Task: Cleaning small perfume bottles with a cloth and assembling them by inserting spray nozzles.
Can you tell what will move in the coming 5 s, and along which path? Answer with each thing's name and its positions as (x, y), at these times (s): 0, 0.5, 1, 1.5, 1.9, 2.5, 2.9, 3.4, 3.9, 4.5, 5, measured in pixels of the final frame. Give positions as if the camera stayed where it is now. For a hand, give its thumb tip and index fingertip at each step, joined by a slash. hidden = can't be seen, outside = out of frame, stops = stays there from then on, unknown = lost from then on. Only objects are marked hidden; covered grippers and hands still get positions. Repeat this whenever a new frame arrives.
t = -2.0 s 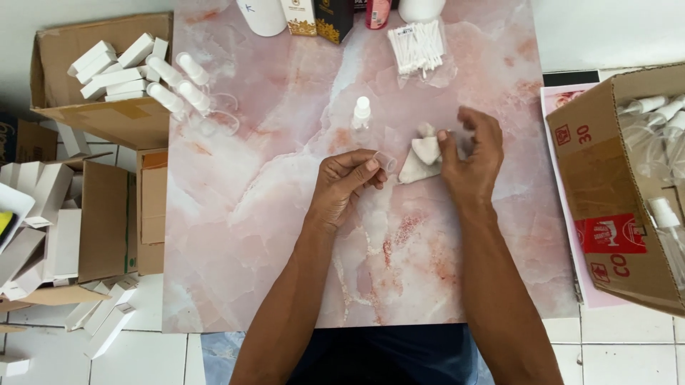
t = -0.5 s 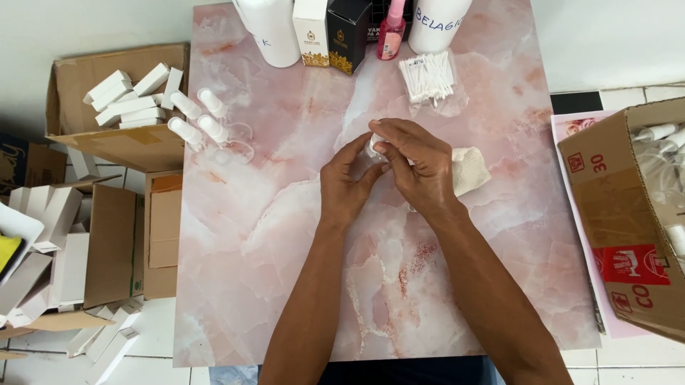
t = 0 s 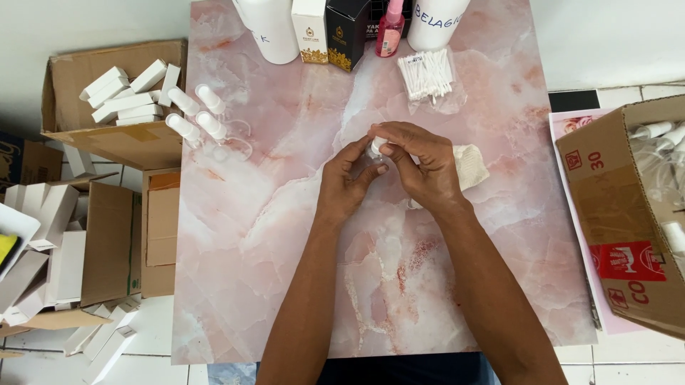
clear spray bottle with white nozzle: (376, 153) (375, 153) (376, 154) (375, 153) (375, 154) (368, 159) (367, 149) (350, 157) (331, 152) (386, 137) (383, 144)
off-white cloth: (468, 168) (468, 168) (468, 168) (468, 168) (468, 168) (468, 168) (454, 175) (405, 173) (380, 170) (387, 178) (377, 165)
small clear plastic cap: (379, 143) (380, 140) (381, 142) (379, 143) (378, 145) (369, 135) (364, 129) (337, 138) (317, 130) (389, 130) (387, 133)
left hand: (387, 167)/(377, 135) (385, 165)/(378, 134) (384, 165)/(379, 135) (386, 165)/(379, 133) (384, 166)/(379, 134) (381, 163)/(377, 134) (381, 161)/(368, 136) (387, 162)/(369, 150) (367, 149)/(349, 149) (361, 160)/(376, 153) (377, 163)/(370, 155)
right hand: (379, 143)/(372, 130) (389, 142)/(372, 127) (391, 141)/(374, 129) (378, 145)/(371, 131) (376, 147)/(371, 135) (365, 142)/(372, 134) (412, 204)/(435, 166) (416, 142)/(405, 142) (380, 167)/(397, 146) (409, 168)/(417, 157) (380, 161)/(387, 152)

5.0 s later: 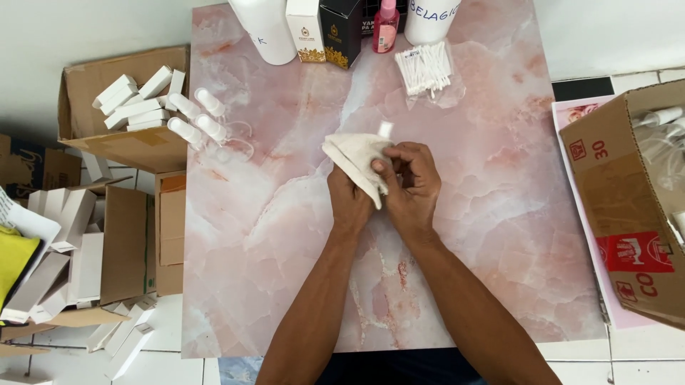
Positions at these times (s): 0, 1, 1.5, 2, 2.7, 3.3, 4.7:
clear spray bottle with white nozzle: (382, 139) (384, 179) (348, 140) (357, 144) (345, 142) (391, 160) (348, 168)
off-white cloth: (360, 160) (399, 130) (354, 168) (375, 166) (413, 151) (417, 137) (386, 155)
small clear plastic cap: (385, 128) (393, 152) (340, 116) (354, 116) (339, 109) (420, 141) (359, 198)
left hand: (375, 158)/(369, 150) (375, 148)/(391, 163) (327, 141)/(358, 136) (354, 145)/(361, 128) (338, 143)/(342, 127) (391, 165)/(382, 146) (324, 134)/(331, 115)
right hand: (376, 157)/(384, 147) (410, 159)/(399, 140) (360, 181)/(355, 177) (378, 180)/(364, 162) (415, 146)/(395, 158) (458, 130)/(402, 119) (403, 153)/(395, 142)

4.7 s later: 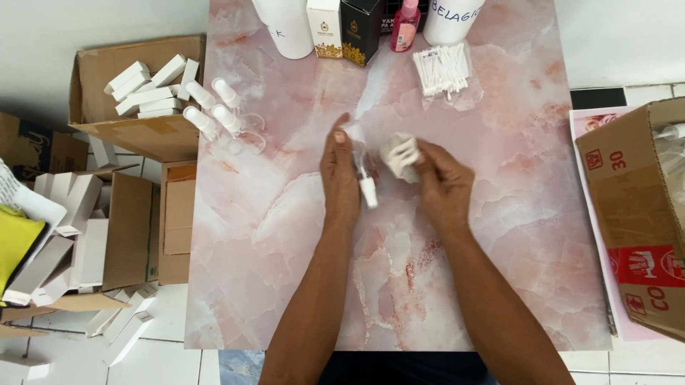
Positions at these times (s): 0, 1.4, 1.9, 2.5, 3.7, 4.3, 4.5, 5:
clear spray bottle with white nozzle: (361, 168) (390, 197) (393, 188) (366, 160) (378, 193) (391, 169) (374, 152) (390, 136)
off-white cloth: (401, 156) (425, 161) (407, 154) (377, 170) (395, 173) (412, 169) (401, 172) (416, 162)
small clear plastic cap: (370, 198) (375, 214) (380, 208) hidden (369, 216) (409, 196) (401, 165) (385, 104)
left hand: (338, 132)/(345, 114) (414, 178)/(405, 151) (400, 165)/(403, 139) (361, 146)/(357, 122) (386, 154)/(393, 133) (370, 145)/(368, 139) (350, 139)/(340, 121) (400, 158)/(381, 122)
right hand: (416, 155)/(409, 144) (437, 144)/(429, 135) (426, 147)/(417, 130) (372, 181)/(372, 166) (400, 164)/(406, 141) (413, 155)/(397, 148) (383, 173)/(390, 135) (399, 160)/(398, 131)

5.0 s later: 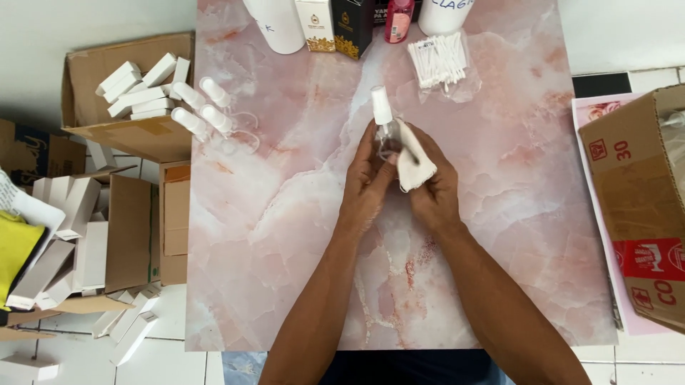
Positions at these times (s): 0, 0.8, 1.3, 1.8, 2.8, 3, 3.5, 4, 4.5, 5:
clear spray bottle with white nozzle: (386, 133) (392, 161) (397, 187) (408, 165) (409, 166) (409, 173) (384, 140) (354, 134) (352, 132) (338, 126)
off-white cloth: (413, 159) (424, 160) (436, 157) (433, 151) (449, 156) (443, 165) (413, 178) (380, 168) (383, 174) (404, 178)
small clear plastic cap: (380, 99) (401, 120) (424, 152) (423, 136) (427, 132) (432, 139) (387, 109) (350, 102) (353, 101) (332, 93)
left hand: (397, 154)/(377, 118) (389, 145)/(405, 172) (395, 153)/(416, 166) (410, 157)/(416, 185) (402, 161)/(417, 162) (406, 169)/(418, 170) (406, 176)/(384, 128) (380, 151)/(364, 131) (377, 155)/(363, 131) (351, 143)/(341, 120)
right hand: (395, 157)/(394, 127) (409, 152)/(411, 155) (430, 151)/(408, 139) (415, 154)/(411, 151) (431, 137)/(429, 120) (421, 147)/(420, 128) (418, 147)/(429, 154) (381, 177)/(409, 130) (413, 158)/(410, 126) (437, 159)/(420, 162)

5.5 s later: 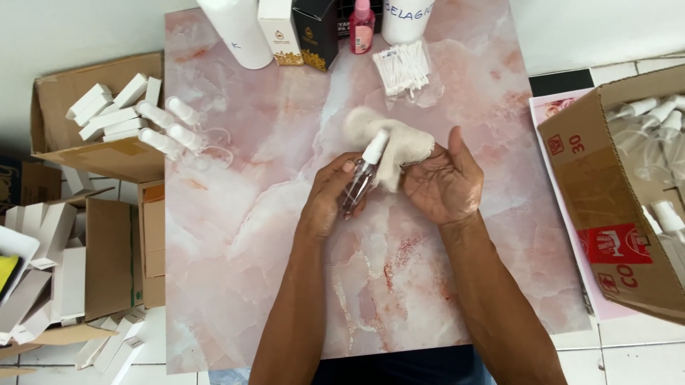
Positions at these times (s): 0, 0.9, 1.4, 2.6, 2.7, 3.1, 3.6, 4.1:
clear spray bottle with white nozzle: (363, 174) (366, 190) (377, 185) (362, 162) (357, 156) (364, 151) (357, 167) (338, 159)
off-white cloth: (393, 145) (389, 159) (384, 157) (354, 174) (363, 179) (375, 145) (372, 196) (388, 183)
small clear plastic cap: (380, 139) (392, 162) hidden (375, 131) (361, 123) (366, 119) (339, 134) (314, 123)
left hand: (349, 163)/(375, 160) (361, 171)/(380, 184) (378, 177)/(387, 178) (346, 158)/(357, 161) (345, 158)/(354, 150) (361, 163)/(359, 136) (366, 170)/(366, 137) (335, 157)/(339, 143)
right hand: (460, 129)/(411, 131) (400, 169)/(396, 154) (390, 147)/(390, 149) (374, 164)/(353, 167) (363, 176)/(349, 157) (360, 174)/(371, 132) (389, 153)/(375, 194) (418, 142)/(385, 179)

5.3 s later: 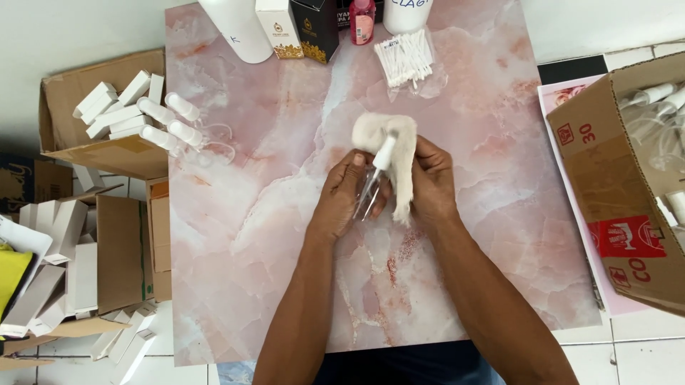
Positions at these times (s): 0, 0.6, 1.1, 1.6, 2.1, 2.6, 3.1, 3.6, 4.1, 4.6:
clear spray bottle with white nozzle: (374, 179) (376, 178) (377, 177) (363, 200) (343, 146) (347, 158) (304, 155) (307, 157) (275, 156) (299, 157)
off-white cloth: (394, 153) (382, 160) (404, 147) (372, 156) (361, 140) (364, 171) (368, 163) (370, 159) (360, 152) (389, 177)
small clear plastic cap: (387, 145) hidden hidden hidden (334, 112) (331, 123) (274, 126) (290, 127) (246, 133) (278, 128)
left hand: (361, 154)/(382, 168) (373, 165)/(367, 166) (392, 169)/(378, 155) (350, 148)/(374, 162) (329, 141)/(346, 125) (355, 158)/(356, 134) (302, 142)/(310, 135) (346, 155)/(323, 147) (304, 141)/(283, 142) (331, 149)/(311, 144)
right hand: (392, 143)/(382, 139) (397, 142)/(392, 129) (414, 130)/(410, 123) (385, 145)/(371, 143) (391, 140)/(380, 132) (378, 153)/(360, 194) (388, 136)/(355, 149) (357, 167)/(362, 144) (401, 140)/(408, 143) (412, 136)/(398, 139)

